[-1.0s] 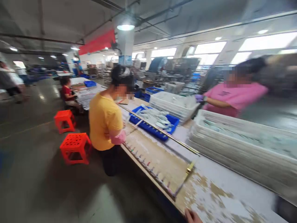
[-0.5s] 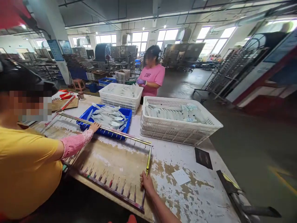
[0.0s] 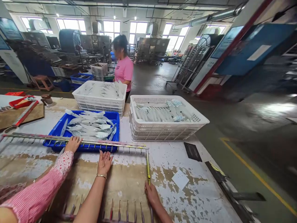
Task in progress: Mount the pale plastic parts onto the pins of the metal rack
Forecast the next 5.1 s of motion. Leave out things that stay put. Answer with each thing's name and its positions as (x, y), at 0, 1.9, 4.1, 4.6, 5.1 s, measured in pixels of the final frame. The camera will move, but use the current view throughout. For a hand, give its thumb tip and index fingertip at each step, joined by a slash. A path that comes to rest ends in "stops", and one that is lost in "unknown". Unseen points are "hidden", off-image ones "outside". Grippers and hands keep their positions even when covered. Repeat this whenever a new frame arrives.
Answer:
pale elongated plastic part: hidden (106, 129) (125, 182) (127, 182) (136, 170)

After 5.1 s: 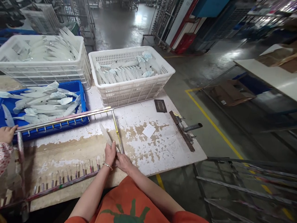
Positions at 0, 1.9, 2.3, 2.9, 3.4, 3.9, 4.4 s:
pale elongated plastic part: hidden (64, 107) (51, 101) (65, 167) (79, 155) (84, 155) (87, 155)
left hand: (114, 141)/(113, 145) (41, 170)/(44, 164) (57, 162)/(63, 160) (86, 168)/(88, 163) (97, 155)/(97, 156) (102, 157)/(102, 157) (103, 157)/(104, 157)
right hand: (117, 159)/(116, 158) (68, 116)/(67, 118) (59, 103)/(59, 100) (105, 168)/(105, 164) (104, 162)/(105, 160) (105, 162)/(105, 161) (106, 162)/(106, 161)

